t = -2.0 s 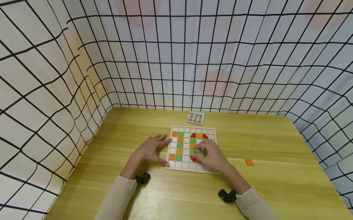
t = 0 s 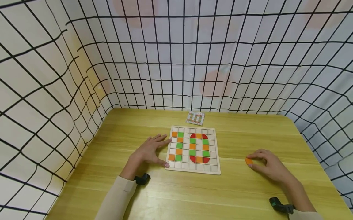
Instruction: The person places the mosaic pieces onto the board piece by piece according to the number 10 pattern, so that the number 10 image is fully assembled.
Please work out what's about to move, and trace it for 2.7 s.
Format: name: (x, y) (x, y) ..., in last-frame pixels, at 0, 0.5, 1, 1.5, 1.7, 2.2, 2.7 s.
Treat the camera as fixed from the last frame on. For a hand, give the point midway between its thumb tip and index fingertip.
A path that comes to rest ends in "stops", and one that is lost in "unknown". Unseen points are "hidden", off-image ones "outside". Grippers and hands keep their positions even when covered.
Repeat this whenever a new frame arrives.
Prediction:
orange square mosaic tile: (249, 161) (240, 156) (220, 152) (202, 153) (193, 155) (181, 161) hidden
right hand: (250, 161) (241, 156) (222, 154) (204, 155) (196, 157) (183, 162) unknown

